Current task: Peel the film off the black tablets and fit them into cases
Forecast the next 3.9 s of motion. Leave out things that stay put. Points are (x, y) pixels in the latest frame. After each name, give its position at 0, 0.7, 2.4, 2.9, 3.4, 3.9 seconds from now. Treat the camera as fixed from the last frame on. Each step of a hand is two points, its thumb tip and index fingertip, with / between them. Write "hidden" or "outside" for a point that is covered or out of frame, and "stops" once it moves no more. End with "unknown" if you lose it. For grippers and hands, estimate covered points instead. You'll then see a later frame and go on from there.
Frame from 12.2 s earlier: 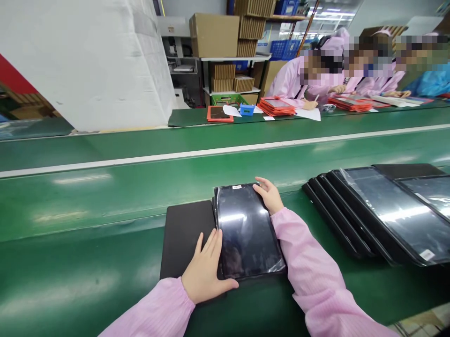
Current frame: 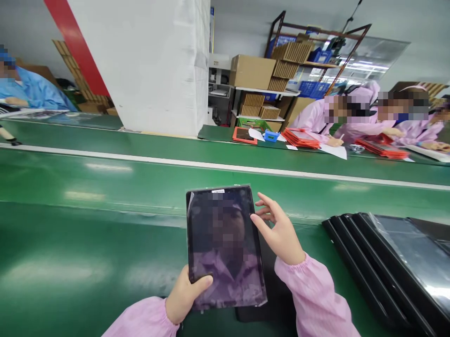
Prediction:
black tablet: (225, 247) (201, 225) (215, 236) (237, 257) (247, 251) (246, 252)
clear protective film with white label: (225, 247) (201, 225) (211, 229) (240, 254) (213, 275) (180, 300)
left hand: (210, 272)/(205, 264) (191, 247)/(193, 243) (208, 270)/(211, 260) (231, 287)/(233, 274) (238, 287)/(236, 285) (234, 293)/(229, 287)
right hand: (252, 215)/(254, 196) (245, 259)/(235, 227) (215, 305)/(215, 300) (267, 259)/(273, 256) unknown

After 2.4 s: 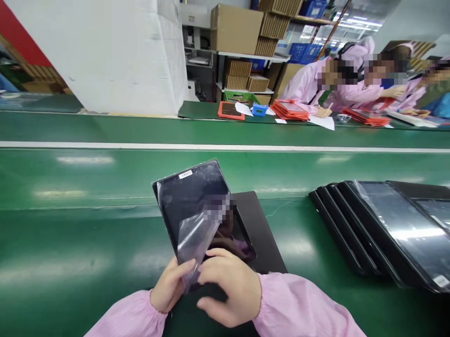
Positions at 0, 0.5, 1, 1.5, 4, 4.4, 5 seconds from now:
black tablet: (202, 220) (228, 237) (237, 230) (236, 232) hidden (228, 244) (228, 241)
clear protective film with white label: (195, 215) (229, 235) (202, 259) (169, 288) (155, 285) (162, 268) (199, 236)
left hand: (196, 255)/(200, 244) (222, 267)/(224, 253) (228, 266)/(228, 262) (225, 272)/(220, 266) unknown
right hand: (201, 293)/(201, 287) (257, 237)/(263, 232) unknown

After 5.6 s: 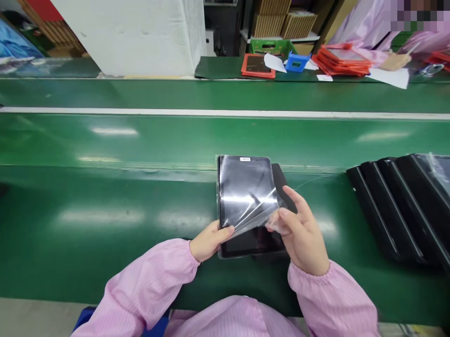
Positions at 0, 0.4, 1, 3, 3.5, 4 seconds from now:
black tablet: (249, 207) (257, 208) (278, 199) (318, 238) (318, 234) (341, 223)
clear protective film with white label: (247, 195) (257, 208) (275, 201) (303, 230) (307, 225) (323, 218)
left hand: (237, 226)/(244, 223) (237, 228)/(240, 221) (283, 153)/(273, 132) unknown
right hand: (280, 207)/(282, 186) (296, 194)/(290, 182) (286, 187)/(273, 164) (319, 230)/(317, 216) (326, 220)/(303, 192) (304, 201)/(305, 151)

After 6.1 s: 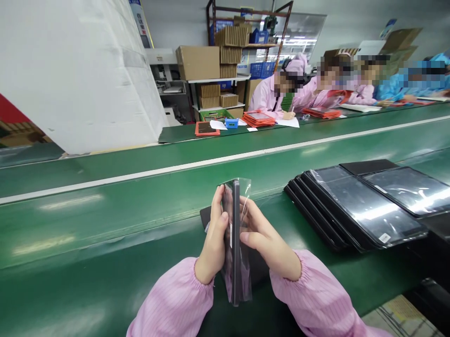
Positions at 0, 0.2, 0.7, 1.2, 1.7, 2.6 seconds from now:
black tablet: (236, 242) (235, 243) (237, 252) (239, 235) stops
left hand: (222, 211)/(222, 188) (222, 211)/(221, 189) (225, 212)/(222, 189) (225, 202)/(223, 183) stops
right hand: (238, 237)/(229, 199) (237, 234)/(228, 199) (241, 223)/(228, 198) (243, 207)/(229, 190) stops

